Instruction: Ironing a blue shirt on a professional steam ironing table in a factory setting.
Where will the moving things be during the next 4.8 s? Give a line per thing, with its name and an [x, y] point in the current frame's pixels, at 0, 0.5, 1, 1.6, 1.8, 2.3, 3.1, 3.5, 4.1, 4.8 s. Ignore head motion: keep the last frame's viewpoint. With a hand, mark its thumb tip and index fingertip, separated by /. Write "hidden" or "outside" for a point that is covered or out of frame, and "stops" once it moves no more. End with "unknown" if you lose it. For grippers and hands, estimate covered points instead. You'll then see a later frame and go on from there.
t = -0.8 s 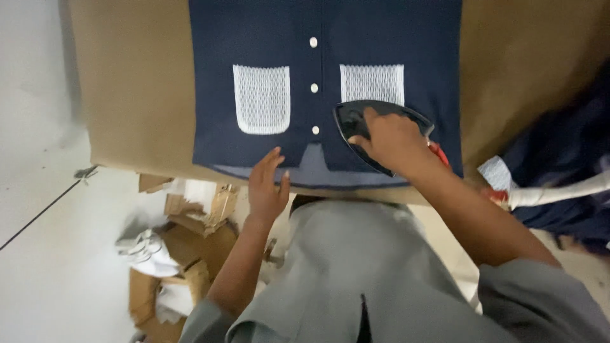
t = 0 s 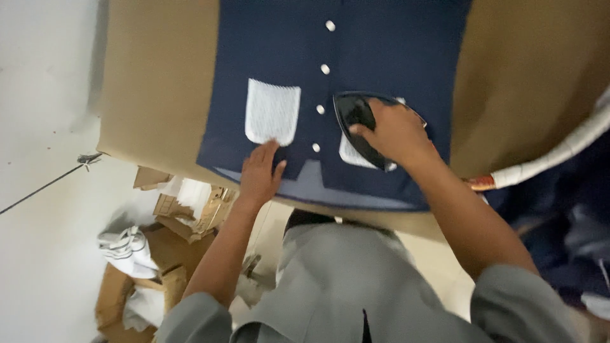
navy blue shirt with white pockets: [329, 48] [329, 48] [332, 44] [326, 55] [331, 53] [313, 151] [303, 172] [293, 158] stops
black steam iron: [376, 129] [329, 91] [307, 42] [523, 49] [556, 51] [556, 51] [556, 51] [527, 70] [580, 84] outside
left hand: [284, 161]/[280, 147] [214, 116]/[201, 106] [220, 58]/[220, 59] [210, 123]/[209, 126] [204, 144]/[204, 149] [224, 230]/[220, 234] [197, 102]/[188, 88] [235, 32]/[230, 22] [360, 12]/outside [244, 25]/[233, 29]
right hand: [355, 129]/[371, 111] [322, 90]/[344, 78] [295, 47]/[316, 39] [488, 83]/[536, 66] [446, 172]/[462, 171] [409, 264]/[417, 264] [448, 76]/[476, 52] [525, 32]/[575, 43] outside [341, 19]/[366, 10]

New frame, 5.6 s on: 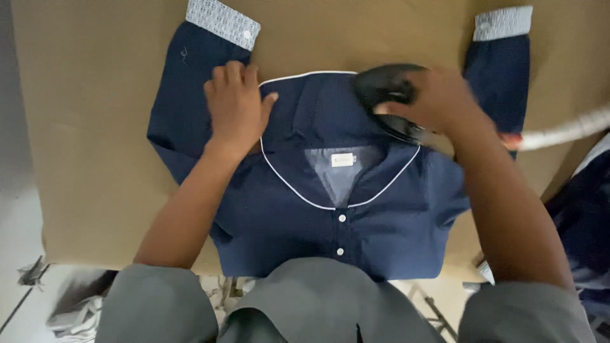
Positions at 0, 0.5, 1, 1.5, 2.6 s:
black steam iron: [398, 100] [351, 94] [365, 100] [377, 105] [382, 91]
left hand: [272, 93]/[255, 76] [266, 80]/[262, 83] [259, 122]/[239, 109] [258, 129]/[244, 115] [257, 88]/[259, 66]
right hand: [376, 109]/[402, 95] [318, 126]/[345, 102] unknown

